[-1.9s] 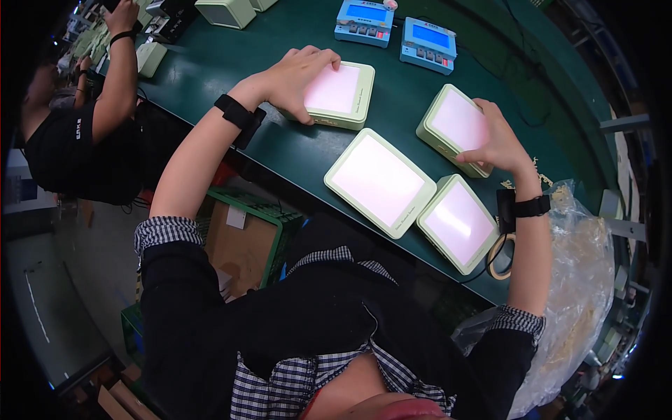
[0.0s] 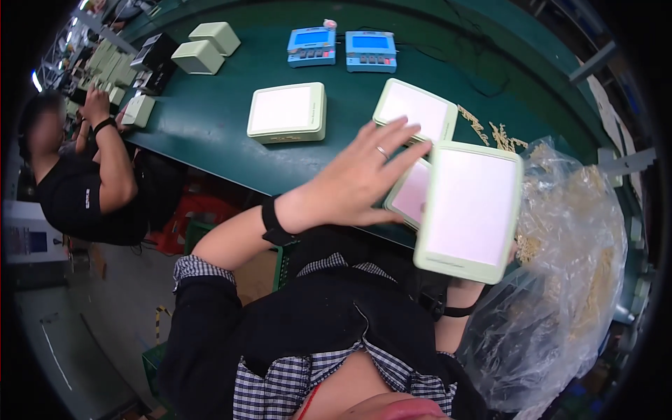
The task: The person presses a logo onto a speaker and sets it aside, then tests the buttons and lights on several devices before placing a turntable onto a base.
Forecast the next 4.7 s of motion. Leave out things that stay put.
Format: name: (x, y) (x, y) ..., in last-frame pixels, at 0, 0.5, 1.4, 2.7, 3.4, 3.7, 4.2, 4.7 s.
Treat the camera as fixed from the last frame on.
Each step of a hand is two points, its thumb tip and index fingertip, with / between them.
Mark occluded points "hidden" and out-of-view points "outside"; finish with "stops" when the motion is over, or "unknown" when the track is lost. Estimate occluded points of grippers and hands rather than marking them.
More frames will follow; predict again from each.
pale green light-panel speaker: (468, 211) (509, 242) (484, 239) (489, 232) (485, 229) (482, 230) (458, 226) (442, 208)
pale green light-panel speaker: (412, 195) (414, 208) (376, 178) (370, 179) (370, 178) (371, 178) (373, 177) (397, 194)
left hand: (400, 212)/(446, 185) (386, 218)/(435, 202) (369, 215)/(380, 148) (367, 217)/(379, 149) (368, 218)/(380, 154) (370, 217)/(381, 153) (385, 200)/(371, 137) (399, 193)/(381, 148)
right hand: (501, 235)/(466, 184) (529, 295)/(515, 229) (511, 265)/(493, 225) (519, 244)/(492, 195) (521, 249)/(489, 195) (507, 260)/(491, 226) (479, 244)/(471, 214) (442, 210)/(447, 187)

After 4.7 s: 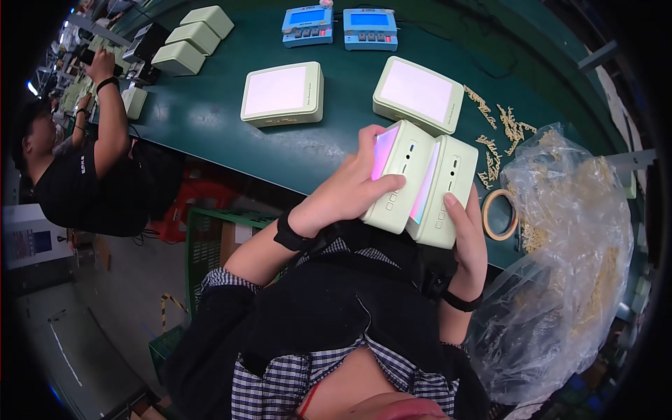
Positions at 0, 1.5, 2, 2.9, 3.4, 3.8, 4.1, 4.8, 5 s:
pale green light-panel speaker: (445, 191) (472, 186) (452, 174) (284, 258) (310, 232) (435, 156) (533, 25) (492, 46) (492, 46)
pale green light-panel speaker: (397, 176) (436, 186) (424, 192) (281, 265) (302, 233) (406, 162) (513, 29) (476, 54) (476, 54)
white mini turntable with black disc: hidden hidden hidden hidden hidden (255, 294) (223, 241) (334, 160) (334, 156)
left hand: (400, 176)/(380, 128) (436, 189)/(413, 147) (447, 190)/(421, 147) (278, 303)/(280, 320) (279, 309)/(272, 306) (251, 299)/(240, 295) (206, 257)/(196, 229) (309, 146)/(311, 126) (303, 165)/(290, 110)
right hand: (446, 194)/(451, 169) (401, 242)/(452, 201) (415, 216)/(464, 200) (461, 175)/(517, 182) (455, 188)/(506, 195) (497, 168)/(554, 178) (555, 66)/(590, 75) (518, 25)/(534, 15) (400, 185)/(390, 85)

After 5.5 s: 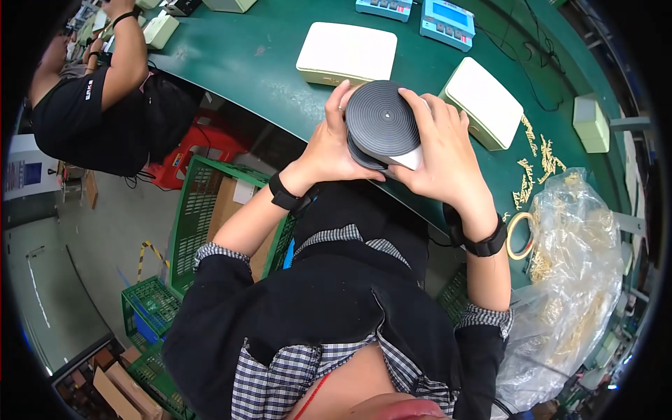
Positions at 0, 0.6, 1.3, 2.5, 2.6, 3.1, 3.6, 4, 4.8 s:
white mini turntable with black disc: (386, 126) (389, 126) (527, 188) (562, 168) (570, 136) (548, 113) (560, 129) stops
white mini turntable with black disc: (365, 155) (368, 156) (392, 144) (401, 144) (405, 145) (525, 58) (504, 71) stops
pale green light-panel speaker: hidden hidden hidden hidden hidden hidden hidden outside (202, 4)
left hand: (383, 182)/(355, 83) (392, 173)/(352, 98) (388, 177)/(346, 99) (377, 171)/(422, 116) (375, 169)/(428, 121) (500, 49)/(536, 36) (491, 78)/(501, 51) (361, 79)/(365, 31) outside
right hand: (404, 162)/(407, 92) (402, 164)/(412, 91) (506, 210)/(565, 179) (569, 184)/(567, 167) (574, 137)/(576, 126) (545, 130)/(561, 101) (511, 117)/(529, 78) (475, 144)/(501, 87) (474, 158)/(503, 117)

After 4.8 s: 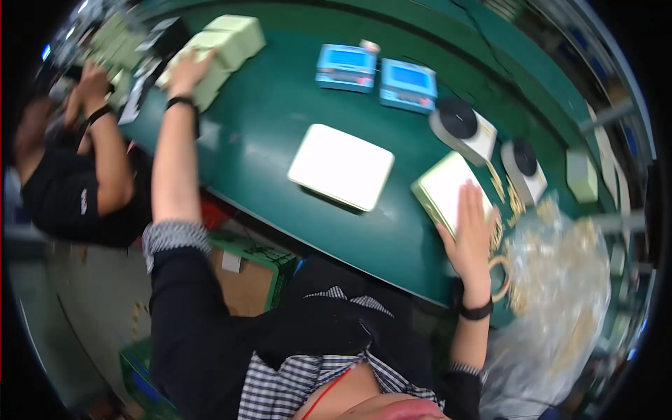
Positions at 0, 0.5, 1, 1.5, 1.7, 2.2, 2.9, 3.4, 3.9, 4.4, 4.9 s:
pale green light-panel speaker: (205, 65) (203, 107) (214, 132) (413, 238) (418, 235) (415, 236) (403, 236) (403, 236) (405, 235) (412, 236) (404, 234)
pale green light-panel speaker: (191, 84) (187, 138) (200, 164) (411, 281) (415, 276) (413, 277) (399, 279) stops
gold script logo: hidden hidden hidden hidden hidden (505, 177) (457, 251) (416, 242) (408, 241) (418, 244) (413, 241)
left hand: (213, 51)/(193, 47) (193, 108)/(172, 88) (207, 143)/(193, 87) (380, 287)/(446, 231) (386, 284)/(452, 234) (386, 285)/(453, 233) (422, 276)/(450, 234) (385, 219)/(394, 201) (398, 228)/(408, 210) (407, 242)/(412, 224) (419, 240)/(418, 226)
right hand: (442, 224)/(465, 183) (506, 226)/(513, 210) (496, 224)/(502, 211) (493, 181)/(497, 172) (496, 182)/(501, 179) (503, 184)/(507, 179) (460, 260)/(468, 247) (424, 252)/(421, 243) (422, 250)/(415, 240) (423, 241)/(421, 221) (433, 237)/(426, 213)

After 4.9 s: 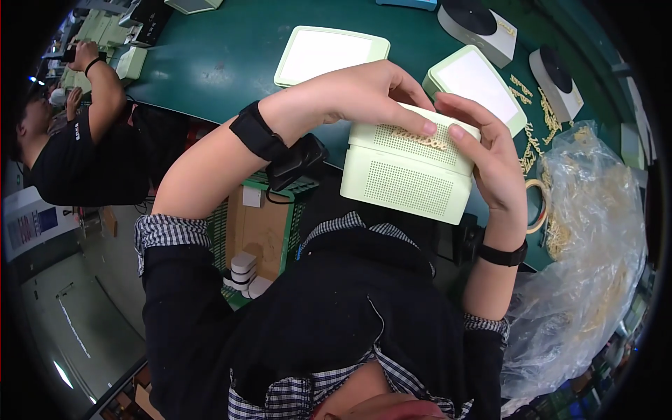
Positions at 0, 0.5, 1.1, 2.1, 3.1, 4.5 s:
pale green light-panel speaker: (414, 140) (411, 141) (399, 137) (401, 127) (412, 134) (415, 134)
pale green light-panel speaker: (405, 186) (402, 188) (400, 183) (373, 161) (384, 176) (386, 173)
gold script logo: (419, 138) (415, 140) (414, 135) (398, 125) stops
left hand: (426, 136)/(425, 123) (427, 139)/(424, 123) (410, 142)/(422, 114) (324, 157)/(334, 103) (351, 172)/(355, 126) (377, 178)/(355, 90)
right hand: (444, 131)/(434, 104) (437, 137)/(436, 106) (465, 121)/(469, 95) (418, 186)/(399, 162) (412, 199)/(389, 174) (409, 206)/(399, 172)

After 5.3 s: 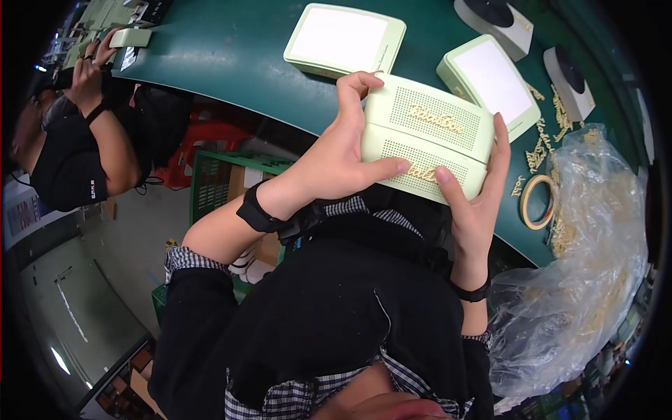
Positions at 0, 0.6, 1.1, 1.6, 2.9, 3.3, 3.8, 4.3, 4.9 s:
pale green light-panel speaker: (344, 42) (344, 42) (354, 42) outside stops
pale green light-panel speaker: (429, 117) (436, 120) (440, 120) (443, 123) (291, 66) (301, 84) (302, 84) (296, 82) (285, 76)
pale green light-panel speaker: (422, 168) (427, 173) (422, 172) (424, 180) (388, 126) (393, 108) (389, 104) (385, 99) (420, 114)
left hand: (408, 170)/(379, 79) (422, 169)/(377, 71) (365, 99)/(347, 29) (434, 105)/(450, 40) (281, 100)/(295, 30) (285, 119)/(308, 48) (284, 120)/(307, 48) unknown
right hand: (440, 166)/(497, 112) (440, 169)/(490, 111) (435, 168)/(488, 119) (432, 189)/(493, 134) (399, 176)/(427, 98) (408, 156)/(425, 78) unknown

